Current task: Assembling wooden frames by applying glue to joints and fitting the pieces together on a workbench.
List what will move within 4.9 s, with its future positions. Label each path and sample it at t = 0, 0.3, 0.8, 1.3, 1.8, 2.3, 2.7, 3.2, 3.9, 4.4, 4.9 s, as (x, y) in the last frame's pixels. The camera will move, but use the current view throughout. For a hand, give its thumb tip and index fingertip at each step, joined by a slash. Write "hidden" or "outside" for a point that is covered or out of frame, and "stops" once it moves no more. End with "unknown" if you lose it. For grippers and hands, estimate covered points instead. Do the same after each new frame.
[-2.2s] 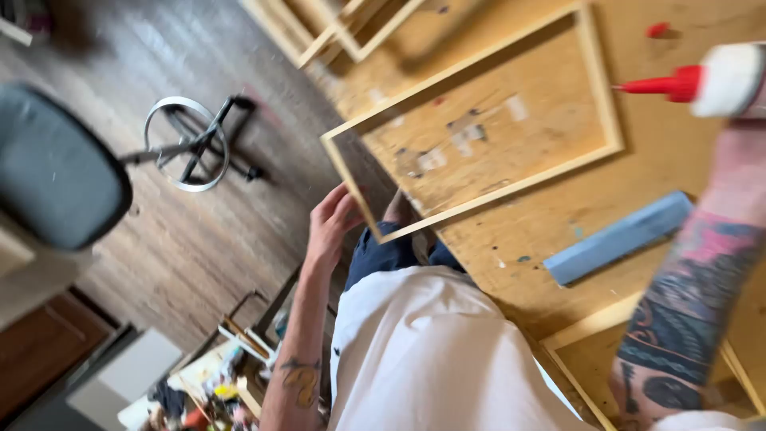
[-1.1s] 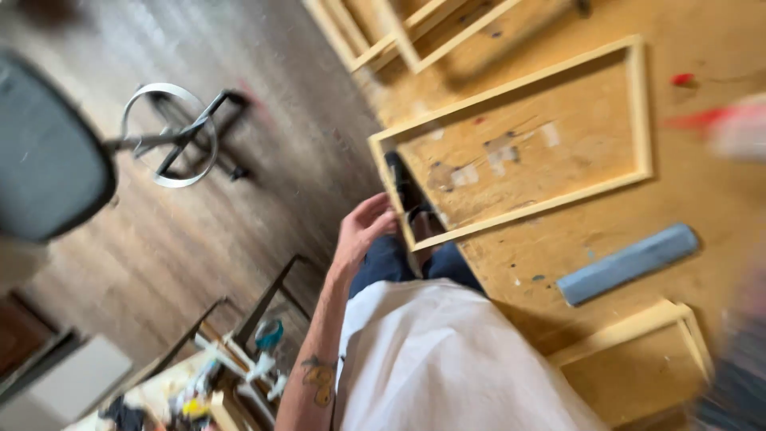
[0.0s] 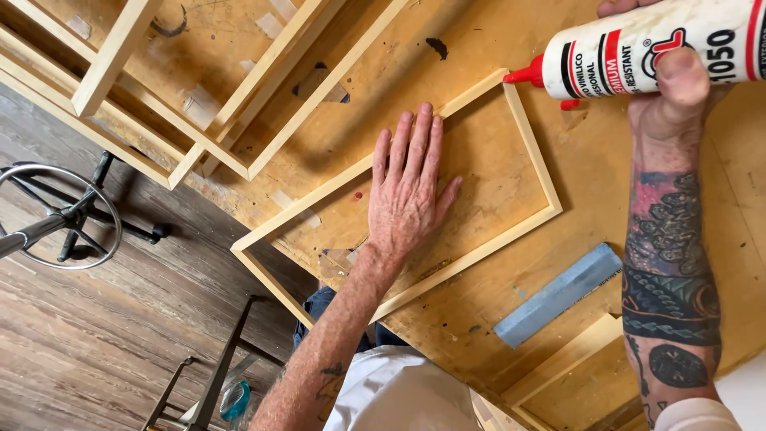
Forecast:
rectangular wooden frame: (405, 215) (405, 215) (405, 215) (405, 215) (405, 215) (405, 215) (391, 215) (299, 370) outside outside outside
white glue bottle with red nozzle: (664, 50) (663, 47) (656, 41) (654, 38) (651, 31) (672, 112) (686, 166) (704, 154) (658, 405) stops
left hand: (459, 177)/(437, 118) (459, 175)/(438, 118) (460, 176)/(440, 119) (460, 173)/(437, 119) (459, 173)/(436, 120) (498, 219)/(478, 169) (540, 152)/(507, 169) (448, 411)/(428, 407) outside outside outside
right hand: (664, 51)/(643, 4) (656, 53)/(635, 6) (657, 40)/outside (659, 31)/outside (656, 19)/outside unknown

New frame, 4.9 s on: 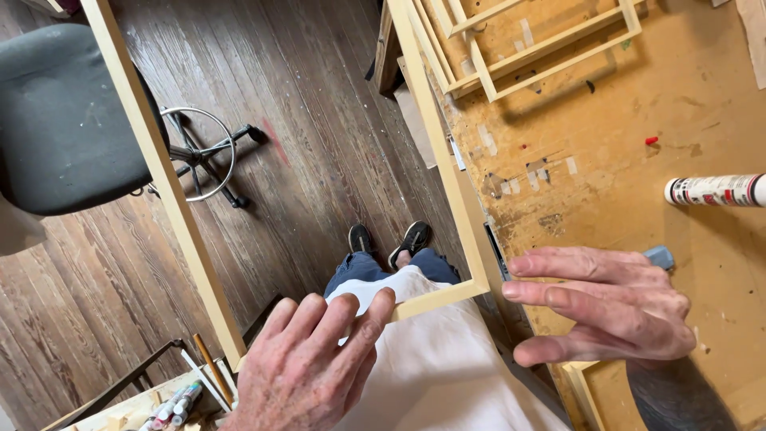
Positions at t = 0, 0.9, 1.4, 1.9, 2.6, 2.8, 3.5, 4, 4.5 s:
rectangular wooden frame: (293, 132) (314, 119) (329, 127) (338, 132) (339, 123) (339, 120) (332, 127) (376, 152) (346, 193)
left hand: (371, 322)/(384, 289) (400, 312)/(410, 278) (406, 321)/(416, 286) (409, 327)/(419, 290) (408, 321)/(417, 288) (407, 317)/(417, 281) (399, 291)/(408, 264) (402, 260)/(403, 248) (393, 208)/(385, 198)
right hand: (508, 357)/(553, 292) (539, 354)/(586, 284) (542, 369)/(563, 286) (544, 390)/(576, 307) (506, 348)/(536, 298) (536, 335)/(591, 280) (558, 221)/(616, 153) (594, 229)/(541, 168) (693, 235)/(689, 166)

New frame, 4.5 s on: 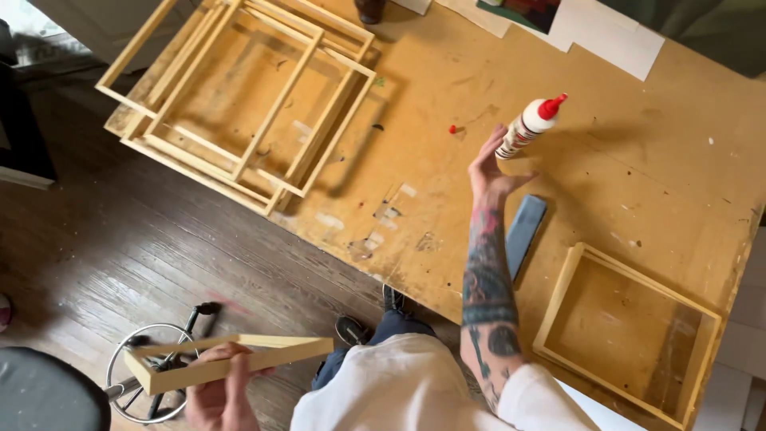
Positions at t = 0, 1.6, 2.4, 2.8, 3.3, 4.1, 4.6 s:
rectangular wooden frame: (221, 359) (26, 429) (32, 419) (36, 408) (37, 398) (87, 359) (155, 328)
white glue bottle with red nozzle: (527, 127) (319, 250) (91, 304) (53, 308) (40, 280) (447, 174) (293, 214)
left hand: (243, 357)/(232, 355) (252, 302)/(231, 273) (263, 307)/(242, 272) (269, 303)/(249, 269) (273, 297)/(249, 264) (278, 303)/(261, 273) (242, 306)/(240, 302)
right hand: (542, 168)/(494, 125) (420, 293)/(362, 179) (237, 298)/(311, 136) (248, 291)/(294, 181) (233, 271)/(302, 128) (463, 173)/(463, 176) (356, 196)/(342, 168)

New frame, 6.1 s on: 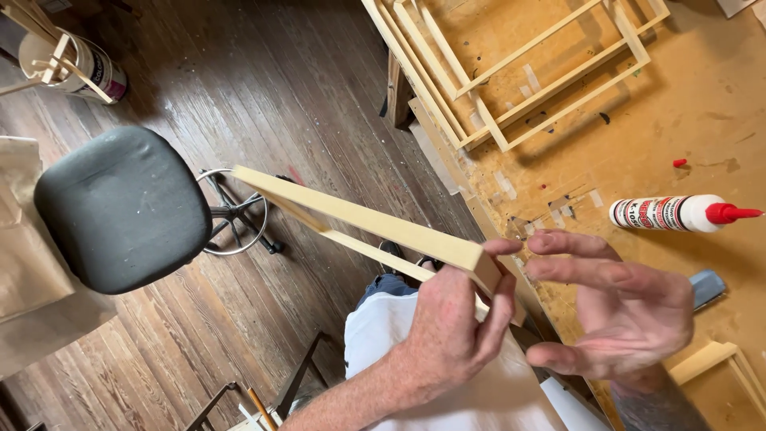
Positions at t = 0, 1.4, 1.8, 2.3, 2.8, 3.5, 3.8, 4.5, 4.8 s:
rectangular wooden frame: (377, 239) (333, 271) (338, 273) (341, 267) (327, 270) (329, 269) (292, 245) (327, 260) (333, 275)
left hand: (506, 282)/(508, 272) (393, 293)/(402, 264) (392, 293)/(406, 264) (404, 290)/(409, 261) (422, 304)/(419, 273) (393, 290)/(393, 261) (78, 279)/(101, 239) (149, 277)/(207, 282) (477, 345)/(439, 286)
right hand: (531, 362)/(587, 268) (456, 337)/(521, 268) (434, 401)/(506, 313) (464, 417)/(509, 328) (500, 417)/(539, 293) (497, 376)/(567, 269) (559, 303)/(641, 187) (532, 287)/(655, 172) (520, 319)/(647, 216)

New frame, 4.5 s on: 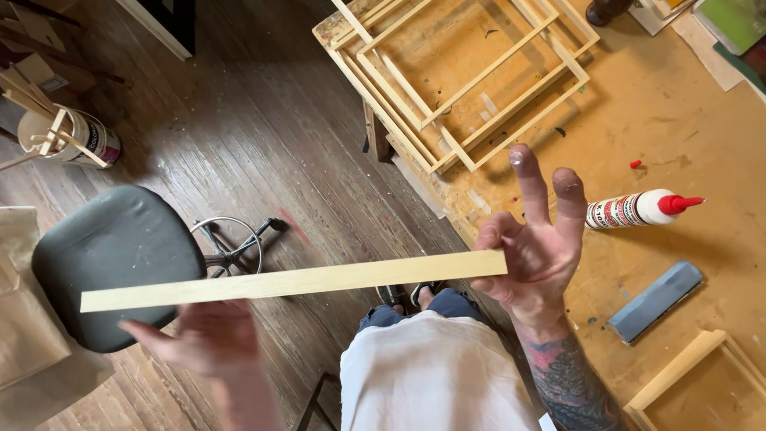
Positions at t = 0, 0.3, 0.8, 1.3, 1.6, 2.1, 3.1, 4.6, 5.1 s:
rectangular wooden frame: (296, 283) (301, 296) (261, 321) (267, 314) (270, 306) (274, 305) (294, 303) (290, 314) (293, 311)
left hand: (136, 321)/(192, 321) (430, 343)/(392, 293) (500, 326)/(435, 276) (499, 324)/(434, 272) (499, 323)/(439, 273) (501, 327)/(439, 275) (507, 333)/(448, 279) (494, 324)/(440, 282) (501, 331)/(446, 281)
right hand: (483, 287)/(564, 174) (476, 318)/(556, 211) (515, 348)/(605, 292) (530, 406)/(583, 303) (582, 420)/(584, 293) (573, 422)/(577, 312) (623, 426)/(634, 332) outside/(549, 339) outside/(575, 310)

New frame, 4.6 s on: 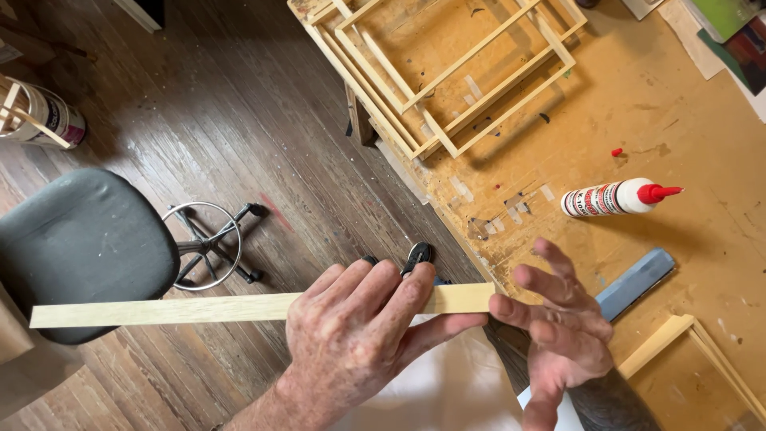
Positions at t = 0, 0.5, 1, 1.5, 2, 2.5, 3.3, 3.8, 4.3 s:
rectangular wooden frame: (263, 308) (266, 305) (267, 302) (274, 300) (271, 295) (281, 242) (315, 265) (302, 257) (279, 302)
left hand: (481, 316)/(425, 273) (488, 323)/(432, 271) (485, 320)/(429, 267) (485, 323)/(430, 272) (471, 312)/(420, 268) (145, 233)/(202, 216) (202, 239)/(259, 233) (264, 316)/(199, 258) (306, 372)/(306, 334)
right hand: outside/(537, 331) outside/(566, 303) (596, 427)/(563, 305) (599, 427)/(546, 304) (575, 430)/(535, 314) (450, 299)/(509, 199) (377, 317)/(419, 277) (362, 301)/(398, 268) (356, 322)/(371, 280)

